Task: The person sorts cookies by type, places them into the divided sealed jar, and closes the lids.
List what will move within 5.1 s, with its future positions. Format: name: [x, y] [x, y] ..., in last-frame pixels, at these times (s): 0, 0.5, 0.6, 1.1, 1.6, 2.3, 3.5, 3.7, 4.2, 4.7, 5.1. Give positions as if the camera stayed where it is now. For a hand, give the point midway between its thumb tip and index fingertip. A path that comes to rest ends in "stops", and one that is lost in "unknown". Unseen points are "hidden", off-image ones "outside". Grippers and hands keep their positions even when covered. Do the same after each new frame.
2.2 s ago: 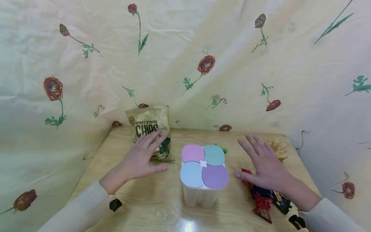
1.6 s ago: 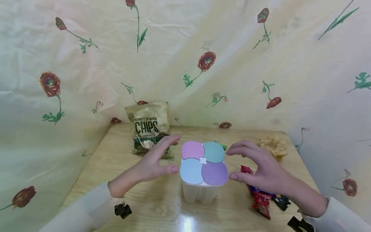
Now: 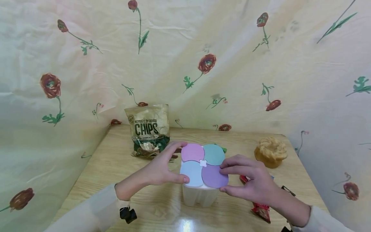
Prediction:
small red cookie packet: [244, 179] [244, 179] [244, 179] [244, 179] [244, 179] [244, 179] [247, 178] [246, 177] [243, 165] [241, 155] [228, 166]
left hand: [195, 160] [194, 160] [197, 161] [207, 163] [210, 168] stops
right hand: [226, 182] [228, 175] [229, 172] [225, 160] [224, 155] [249, 158] [251, 173] [250, 172] [250, 158] [250, 148] [238, 160]

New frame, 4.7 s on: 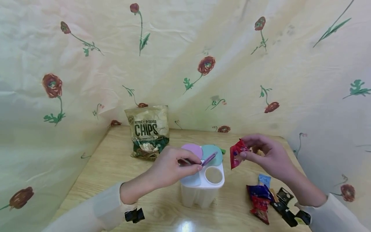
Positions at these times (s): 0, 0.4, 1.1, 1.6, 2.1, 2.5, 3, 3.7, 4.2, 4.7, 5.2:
small red cookie packet: [238, 153] [225, 163] [214, 175] [209, 175] [209, 179] stops
dark blue cookie packet: [259, 192] [259, 192] [259, 192] [259, 192] [259, 192] [259, 192] [259, 192] [259, 192] [255, 192] [255, 190] [257, 181]
right hand: [248, 148] [236, 160] [220, 179] [218, 181] [215, 180] [236, 169] [260, 174] [257, 184] [256, 188] [256, 186] [257, 176]

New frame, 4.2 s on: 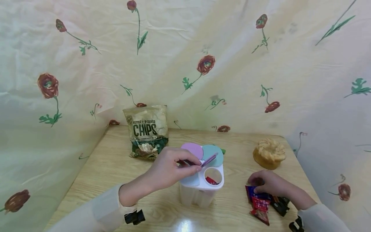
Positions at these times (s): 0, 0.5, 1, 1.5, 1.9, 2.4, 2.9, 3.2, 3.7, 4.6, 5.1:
dark blue cookie packet: [256, 193] [256, 190] [258, 181] [252, 165] [246, 161] [229, 166] [215, 174] [211, 177] [212, 178] [211, 179] [208, 179]
right hand: [257, 188] [257, 186] [257, 176] [258, 158] [255, 157] [238, 160] [225, 173] [222, 174] [221, 176] [217, 177] [218, 180]

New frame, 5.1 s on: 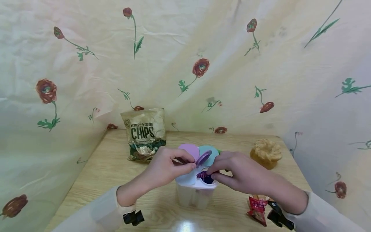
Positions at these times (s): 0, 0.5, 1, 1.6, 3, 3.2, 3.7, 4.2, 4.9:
red patterned cookie packet: [257, 209] [257, 209] [257, 209] [257, 209] [256, 189] [253, 175] [238, 160] [218, 162] [212, 168]
right hand: [215, 178] [218, 172] [257, 169] [271, 189] [262, 187] [260, 175] [248, 161] [230, 164] [215, 171]

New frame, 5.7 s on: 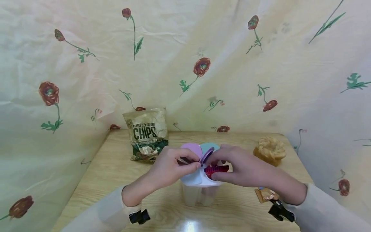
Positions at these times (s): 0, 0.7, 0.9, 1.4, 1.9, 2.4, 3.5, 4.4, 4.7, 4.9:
left hand: [206, 164] [206, 164] [206, 164] [206, 164] [195, 149] [189, 151] [190, 155] [185, 147] [182, 142] [183, 145]
right hand: [216, 172] [217, 177] [216, 178] [217, 149] [222, 160] [228, 172] [222, 161] [230, 160] [234, 175] [233, 187]

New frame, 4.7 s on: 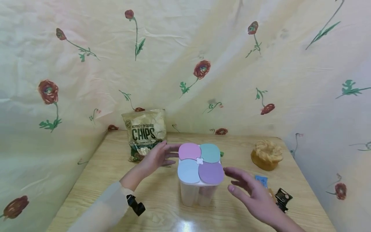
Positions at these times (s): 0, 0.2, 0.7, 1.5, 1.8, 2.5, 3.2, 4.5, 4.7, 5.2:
left hand: [181, 144] [182, 147] [183, 154] [179, 170] [180, 178] [181, 189] [189, 157] [194, 155] stops
right hand: [233, 177] [231, 189] [226, 197] [230, 183] [230, 178] [224, 173] [232, 173] [221, 175] stops

